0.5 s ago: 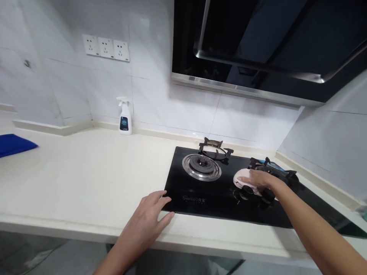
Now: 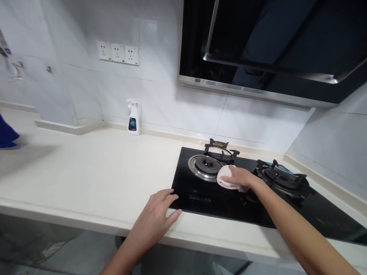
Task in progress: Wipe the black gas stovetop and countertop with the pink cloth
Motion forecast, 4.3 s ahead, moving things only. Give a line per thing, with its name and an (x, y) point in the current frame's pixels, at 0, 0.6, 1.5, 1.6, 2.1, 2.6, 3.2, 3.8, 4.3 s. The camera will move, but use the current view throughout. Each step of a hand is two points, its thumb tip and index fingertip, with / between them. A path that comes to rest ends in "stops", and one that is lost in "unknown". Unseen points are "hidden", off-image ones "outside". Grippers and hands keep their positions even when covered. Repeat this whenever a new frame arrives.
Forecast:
pink cloth: (228, 177) (179, 192) (217, 204) (227, 213) (279, 211) (254, 183) (231, 172) (206, 188) (176, 179)
left hand: (177, 209)/(179, 198) (177, 205)/(171, 180) (179, 210)/(178, 196) (179, 209)/(178, 196) (179, 210)/(178, 197) (179, 211)/(179, 198) (180, 210)/(178, 198) (181, 214)/(178, 200) (171, 199)/(165, 181)
right hand: (221, 178)/(229, 171) (172, 207)/(174, 189) (216, 215)/(212, 196) (231, 228)/(224, 207) (279, 202)/(278, 201) (250, 171)/(249, 173) (227, 174)/(222, 167) (197, 171)/(199, 171) (168, 181)/(166, 176)

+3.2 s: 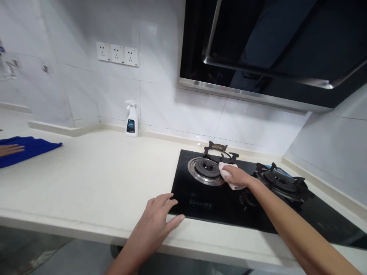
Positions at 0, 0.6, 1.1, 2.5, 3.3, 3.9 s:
pink cloth: (231, 176) (206, 193) (176, 183) (230, 203) (211, 206) (212, 206)
left hand: (180, 216)/(178, 204) (181, 220)/(178, 206) (171, 205)/(165, 186) (171, 203)/(175, 200) (174, 207)/(175, 202) (189, 208)/(185, 203)
right hand: (227, 178)/(222, 171) (197, 174)/(199, 175) (167, 186)/(165, 180) (247, 214)/(242, 200) (217, 238)/(215, 199) (216, 228)/(217, 199)

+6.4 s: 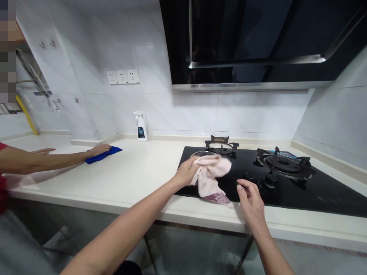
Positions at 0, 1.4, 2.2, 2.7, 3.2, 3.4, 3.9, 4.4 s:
pink cloth: (211, 176) (232, 182) (228, 195) (194, 194) (179, 168) (187, 163) (189, 184) (188, 195)
left hand: (199, 163)/(203, 159) (254, 201)/(242, 186) (244, 212)/(237, 188) (196, 205)/(198, 184) (171, 175)/(179, 158) (185, 169)/(187, 155) (196, 185)/(195, 180) (189, 209)/(193, 193)
right hand: (240, 186)/(237, 183) (285, 200)/(284, 200) (288, 202)/(287, 203) (287, 202)/(287, 204) (285, 201)/(286, 204) (286, 201)/(286, 204) (285, 201)/(285, 204) (286, 198)/(286, 199)

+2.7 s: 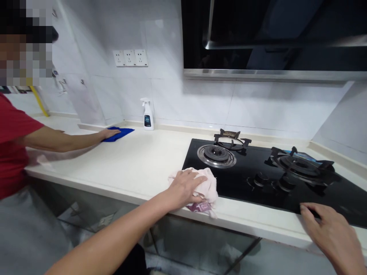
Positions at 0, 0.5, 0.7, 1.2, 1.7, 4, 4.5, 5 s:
pink cloth: (201, 189) (186, 161) (194, 156) (196, 178) (195, 189) hidden (335, 227) (224, 198)
left hand: (202, 200)/(206, 180) (177, 168)/(186, 150) (192, 162)/(195, 147) (203, 180)/(202, 174) (194, 203)/(200, 188) (199, 192)/(199, 184) stops

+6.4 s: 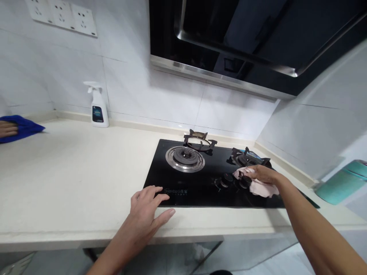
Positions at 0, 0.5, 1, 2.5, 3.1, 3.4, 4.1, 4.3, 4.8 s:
pink cloth: (257, 183) (249, 177) hidden (225, 167) (206, 178) (190, 193) (254, 207) (245, 211) (170, 218)
left hand: (168, 209)/(169, 200) (168, 209)/(168, 201) (168, 209)/(168, 201) (166, 212)/(169, 202) (167, 209)/(168, 198) (167, 208)/(167, 197) (167, 208)/(168, 199) (168, 206)/(168, 196) (163, 201)/(164, 189)

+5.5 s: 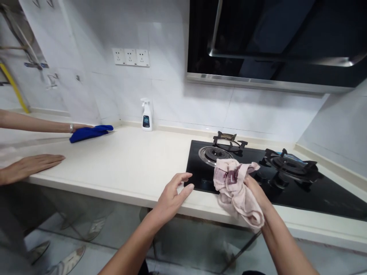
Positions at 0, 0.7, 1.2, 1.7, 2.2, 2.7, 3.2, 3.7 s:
pink cloth: (237, 189) (246, 207) (199, 195) (164, 195) (233, 206) (252, 202) (273, 206) outside
left hand: (191, 185)/(193, 178) (262, 219)/(255, 194) (200, 199)/(205, 185) (163, 195)/(168, 182) (243, 227)/(244, 200) (257, 236)/(253, 187) (218, 207)/(217, 191) (218, 209)/(217, 190)
right hand: (237, 176)/(232, 176) (259, 194)/(257, 184) (255, 197)/(253, 188) (266, 193)/(264, 188) (277, 194)/(272, 191) (249, 207)/(249, 188) (275, 203)/(270, 198) outside

